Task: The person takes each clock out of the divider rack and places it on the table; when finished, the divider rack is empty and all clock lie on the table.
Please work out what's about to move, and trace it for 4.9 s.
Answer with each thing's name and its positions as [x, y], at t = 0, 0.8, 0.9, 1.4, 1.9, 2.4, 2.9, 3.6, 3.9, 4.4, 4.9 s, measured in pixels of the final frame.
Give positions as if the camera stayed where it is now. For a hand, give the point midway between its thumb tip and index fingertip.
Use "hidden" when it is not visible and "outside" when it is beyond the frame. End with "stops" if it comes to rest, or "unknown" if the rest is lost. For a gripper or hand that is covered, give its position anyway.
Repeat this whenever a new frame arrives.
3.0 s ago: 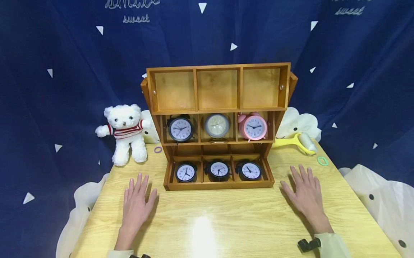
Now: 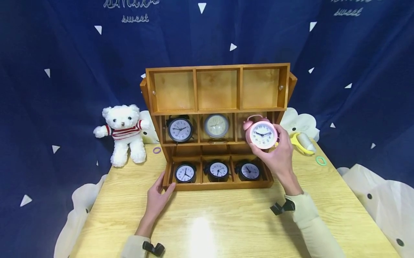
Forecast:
pink twin-bell alarm clock: [263, 135] [286, 146] [289, 149] [299, 156] [297, 159] [302, 162] [305, 165] [308, 164] stops
right hand: [263, 135] [288, 148] [291, 149] [300, 157] [298, 159] [301, 163] [306, 165] [311, 163] [309, 157] [289, 149] [270, 146]

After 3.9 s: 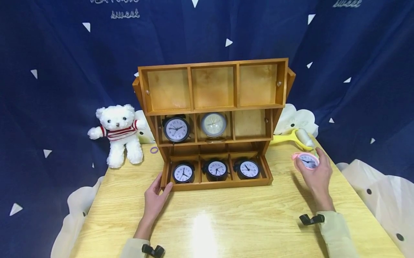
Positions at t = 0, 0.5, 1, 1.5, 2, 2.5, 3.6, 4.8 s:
right hand: [308, 153] [288, 146] [269, 144] [255, 142] [232, 135] [218, 125] stops

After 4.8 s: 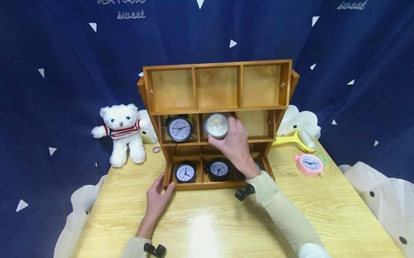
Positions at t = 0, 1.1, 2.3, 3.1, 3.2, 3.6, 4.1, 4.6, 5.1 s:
round grey-blue alarm clock: [217, 125] [246, 144] [285, 159] [289, 161] [288, 160] [285, 161] stops
right hand: [218, 127] [247, 145] [287, 159] [292, 161] [291, 161] [288, 161] [284, 160] [286, 158] [295, 152]

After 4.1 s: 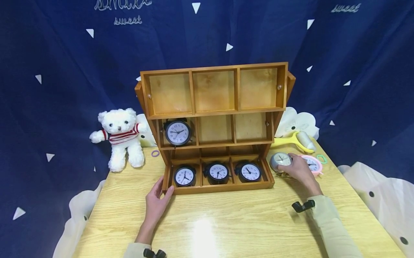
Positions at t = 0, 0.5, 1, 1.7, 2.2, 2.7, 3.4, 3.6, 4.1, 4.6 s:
right hand: [283, 162] [285, 159] [293, 154] [292, 151] [278, 151] [259, 153] [224, 150] [216, 148] [201, 144] [187, 137]

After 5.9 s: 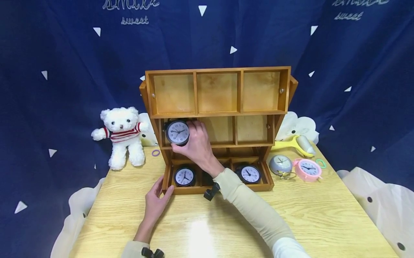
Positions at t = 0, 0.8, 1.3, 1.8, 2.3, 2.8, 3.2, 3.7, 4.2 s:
large black twin-bell alarm clock: [178, 132] [188, 139] [195, 144] [210, 151] [233, 156] [258, 170] [275, 176] [296, 186] [322, 196]
right hand: [181, 134] [190, 141] [197, 146] [212, 153] [236, 158] [261, 171] [278, 179] [300, 188] [325, 198]

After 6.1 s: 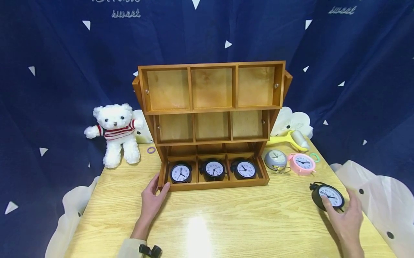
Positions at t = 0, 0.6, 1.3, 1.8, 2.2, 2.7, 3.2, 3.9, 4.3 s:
right hand: [338, 193] [306, 180] [265, 176] [261, 172] [261, 172] [262, 172] stops

